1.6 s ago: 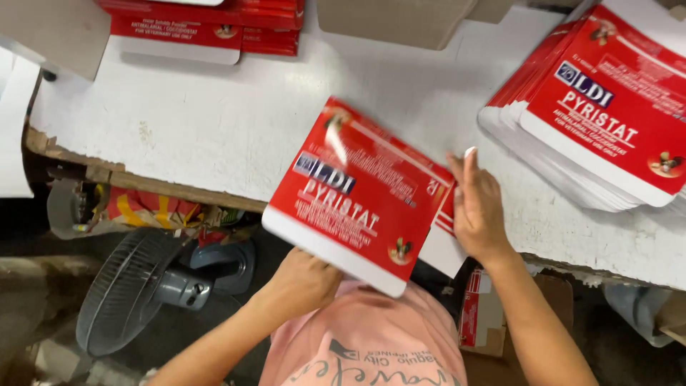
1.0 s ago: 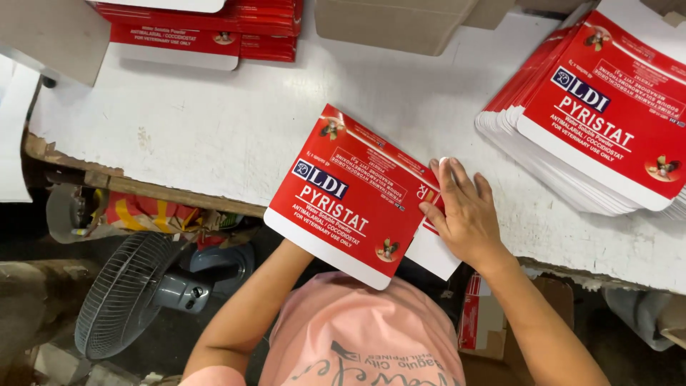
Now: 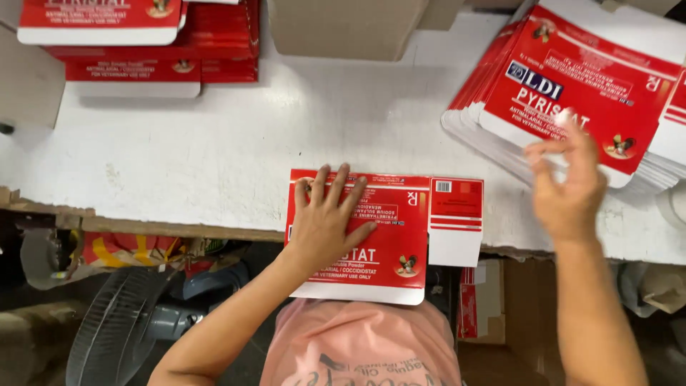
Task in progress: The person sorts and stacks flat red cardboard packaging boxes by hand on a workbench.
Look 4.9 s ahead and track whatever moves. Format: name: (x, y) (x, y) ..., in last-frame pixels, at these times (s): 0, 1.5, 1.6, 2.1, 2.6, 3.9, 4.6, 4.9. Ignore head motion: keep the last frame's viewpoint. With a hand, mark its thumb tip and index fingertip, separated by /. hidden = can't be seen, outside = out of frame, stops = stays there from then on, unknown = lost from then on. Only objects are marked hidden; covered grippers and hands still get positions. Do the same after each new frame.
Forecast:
flat red Pyristat box: (584, 88) (380, 258) (375, 253) (386, 243) (385, 247) (372, 277) (377, 255) (385, 257)
left hand: (374, 224)/(363, 177) (320, 178)/(321, 179) (312, 182)/(311, 168) (359, 227)/(325, 175) (360, 226)/(318, 176) (308, 196)/(313, 197) (367, 224)/(331, 162) (370, 226)/(322, 164)
right hand: (524, 157)/(556, 119) (508, 204)/(490, 182) (481, 205)/(504, 173) (477, 215)/(496, 185) (369, 215)/(365, 175) (454, 202)/(472, 165) (431, 230)/(428, 198) (513, 202)/(550, 168)

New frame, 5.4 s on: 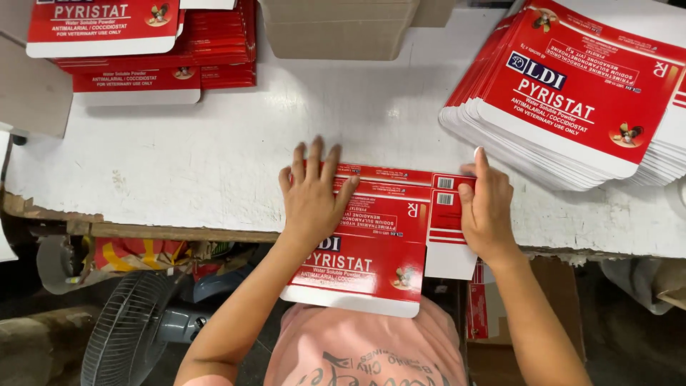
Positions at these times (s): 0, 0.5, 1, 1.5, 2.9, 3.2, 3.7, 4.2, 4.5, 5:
flat red Pyristat box: (373, 244) (369, 235) (374, 228) (379, 235) hidden hidden hidden hidden hidden hidden
flat red Pyristat box: (587, 80) (587, 80) (589, 70) (607, 80) (382, 228) (383, 225) (382, 228) (378, 233) (378, 230) (375, 239)
left hand: (354, 177)/(329, 157) (388, 221)/(389, 189) (388, 216)/(388, 186) (373, 202)/(377, 171) (308, 176)/(303, 156) (354, 213)/(317, 161) (356, 216)/(310, 165) (355, 220)/(307, 169) (356, 219)/(308, 171) (311, 187)/(316, 158)
right hand: (465, 182)/(482, 149) (477, 154)/(509, 114) (527, 134)/(562, 81) (549, 126)/(599, 93) (480, 199)/(512, 151) (472, 194)/(504, 152) (420, 200)/(425, 160) (344, 179)/(325, 158) (351, 178)/(339, 164) (479, 182)/(540, 132)

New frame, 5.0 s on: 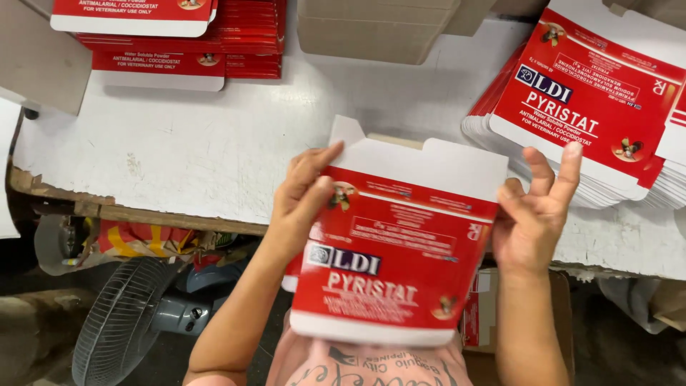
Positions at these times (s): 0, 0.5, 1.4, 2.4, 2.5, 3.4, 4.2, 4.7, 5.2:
flat red Pyristat box: (397, 241) (385, 238) (390, 263) (383, 236) (381, 235) (313, 224) hidden hidden hidden
flat red Pyristat box: (595, 91) (595, 91) (595, 91) (596, 98) (517, 160) (416, 253) (394, 222) stops
left hand: (335, 185)/(341, 156) (334, 171)/(327, 157) (378, 187)/(348, 160) (396, 214)/(398, 184) (378, 199)/(384, 176) (338, 169)/(341, 178) (366, 215)/(327, 157) stops
right hand: (501, 191)/(565, 146) (441, 165)/(445, 129) (516, 190)/(521, 164) (546, 148)/(561, 127) (490, 233)/(491, 210) (532, 195)/(505, 161) outside outside outside

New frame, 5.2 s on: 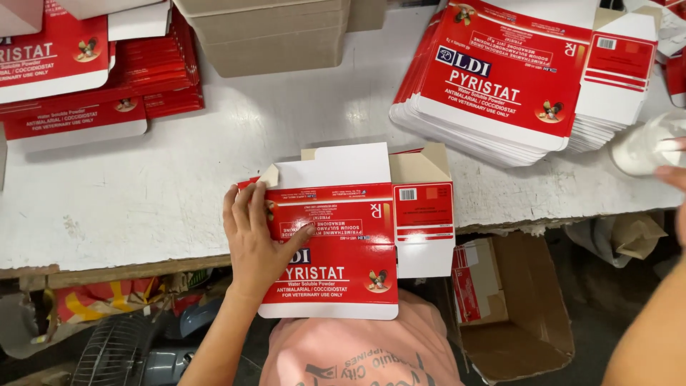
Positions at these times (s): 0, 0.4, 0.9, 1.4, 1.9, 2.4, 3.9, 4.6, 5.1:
flat red Pyristat box: (348, 231) (344, 233) (335, 239) (332, 240) (338, 248) (328, 251) (324, 242) hidden hidden
flat red Pyristat box: (519, 64) (519, 64) (519, 64) (519, 64) (519, 64) (519, 64) (523, 69) (324, 232) (331, 251)
white glue jar: (651, 146) (612, 160) stops
left hand: (312, 229)/(261, 185) (314, 227)/(266, 185) (312, 228)/(260, 189) (306, 229)/(255, 195) (276, 205)/(273, 176) (296, 211)/(263, 181) (314, 212)/(314, 191) (223, 204)/(238, 203) (230, 192)/(247, 182)
right hand: (627, 179)/(643, 146) (424, 192)/(441, 154) (361, 206)/(361, 172) (314, 205)/(305, 175) (422, 180)/(481, 112) (353, 170)/(334, 133) (467, 130)/(480, 81) (433, 175)/(464, 108) (422, 175)/(422, 153)

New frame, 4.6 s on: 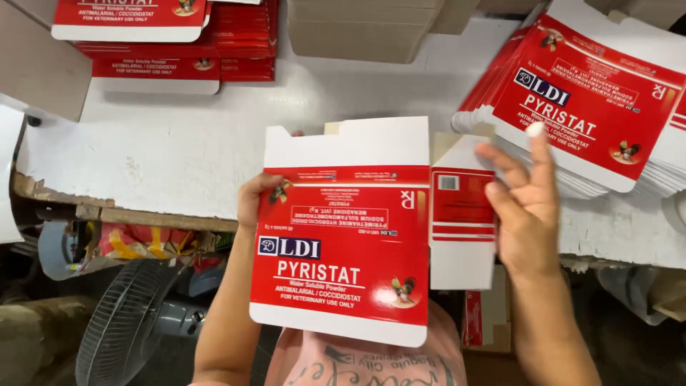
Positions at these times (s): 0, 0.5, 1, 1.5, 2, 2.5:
flat red Pyristat box: (359, 227) (364, 244) (378, 220) (373, 228) (364, 230) (390, 248)
left hand: (273, 181)/(287, 183) (290, 169)/(303, 164) (347, 219)/(305, 170) (344, 218)/(300, 178) (339, 218)/(295, 182) (333, 190)/(337, 168)
right hand: (491, 188)/(536, 129) (474, 189)/(476, 167) (460, 190)/(485, 159) (377, 209)/(371, 168) (373, 205)/(370, 170) (493, 189)/(542, 149)

